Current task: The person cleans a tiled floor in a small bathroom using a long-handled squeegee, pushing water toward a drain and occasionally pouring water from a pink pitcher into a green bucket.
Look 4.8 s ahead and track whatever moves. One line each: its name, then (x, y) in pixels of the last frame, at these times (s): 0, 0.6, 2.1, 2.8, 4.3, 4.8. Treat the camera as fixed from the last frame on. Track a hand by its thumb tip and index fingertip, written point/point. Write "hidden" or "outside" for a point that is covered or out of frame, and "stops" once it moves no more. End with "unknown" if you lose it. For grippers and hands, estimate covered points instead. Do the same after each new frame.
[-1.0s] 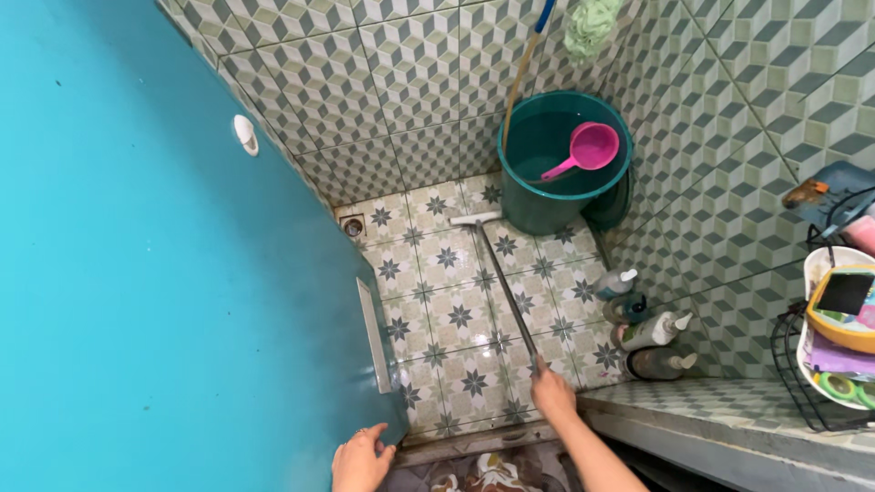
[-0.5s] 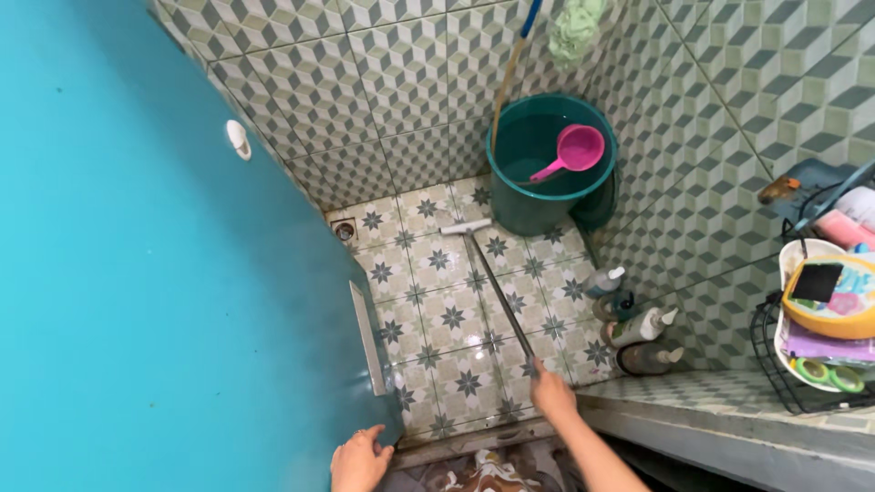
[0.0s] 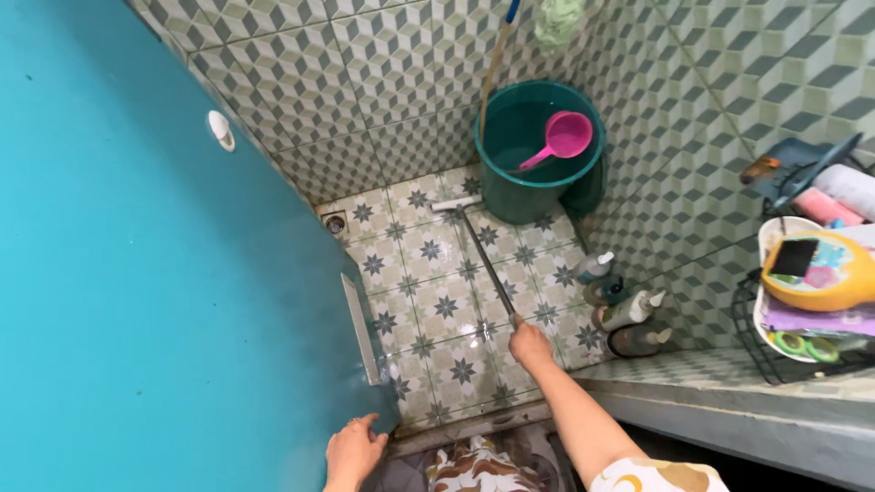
long-handled floor squeegee: (488, 265) (502, 275) (552, 322) (560, 326) (536, 323) (531, 369)
right hand: (515, 336)/(518, 316) (531, 349)/(534, 328) (569, 407)/(576, 388) (568, 412)/(575, 394) (566, 410)/(570, 389) (577, 475)/(580, 448)

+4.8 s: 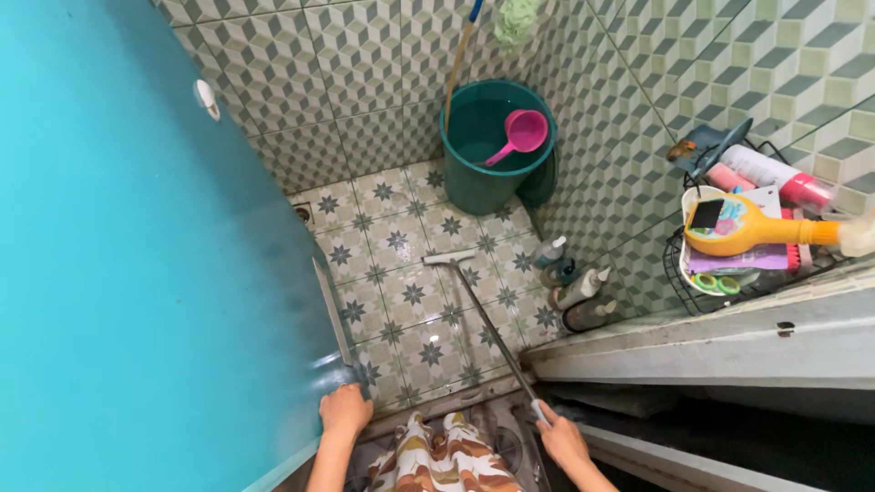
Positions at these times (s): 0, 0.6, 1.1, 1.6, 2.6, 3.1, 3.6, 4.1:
long-handled floor squeegee: (492, 329) (486, 352) (468, 340) (447, 333) (444, 360) (425, 329) (481, 372) (489, 367)
right hand: (535, 418)/(537, 396) (543, 443)/(542, 418) (522, 425)/(520, 401) (505, 417)/(502, 392) (514, 449)/(506, 422) (480, 404)/(479, 381) (547, 475)/(546, 444) (544, 474)/(545, 445)

